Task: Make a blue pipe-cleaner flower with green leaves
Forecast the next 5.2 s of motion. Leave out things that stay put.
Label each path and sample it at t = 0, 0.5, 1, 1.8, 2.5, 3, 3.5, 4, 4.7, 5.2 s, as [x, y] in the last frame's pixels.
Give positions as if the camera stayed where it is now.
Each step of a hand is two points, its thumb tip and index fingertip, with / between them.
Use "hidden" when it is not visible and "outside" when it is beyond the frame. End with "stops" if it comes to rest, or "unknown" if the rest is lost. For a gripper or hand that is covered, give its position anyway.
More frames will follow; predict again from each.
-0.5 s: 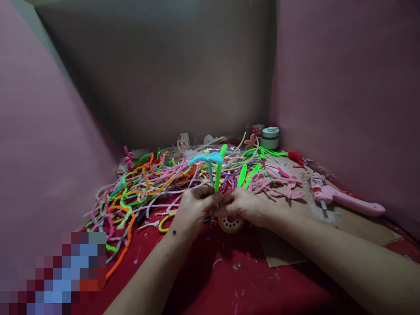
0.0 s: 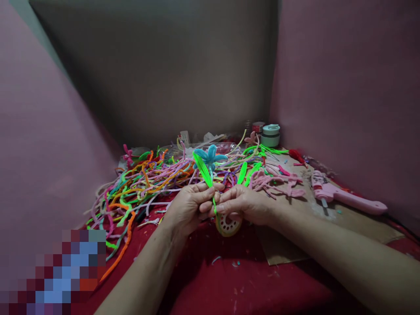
yellowish tape roll with perforated core: [228, 222] [230, 219] [229, 217] [228, 218] [228, 218] [228, 220] [228, 216] [229, 221] [228, 215] [230, 212]
left hand: [219, 189]/[224, 188] [218, 185]/[219, 190] [224, 193]/[214, 197] [217, 189]/[220, 182] [216, 187]/[217, 194] [215, 190]/[223, 182] [223, 191]/[213, 196] [215, 190]/[220, 189] [210, 193]/[216, 183] [213, 186]/[214, 194]
right hand: [216, 213]/[215, 217] [219, 210]/[217, 216] [218, 209]/[218, 212] [220, 208]/[215, 211] [216, 207]/[215, 211] [218, 209]/[214, 217] [219, 209]/[221, 215] [217, 209]/[219, 222] [213, 204]/[212, 217] [213, 209]/[217, 217]

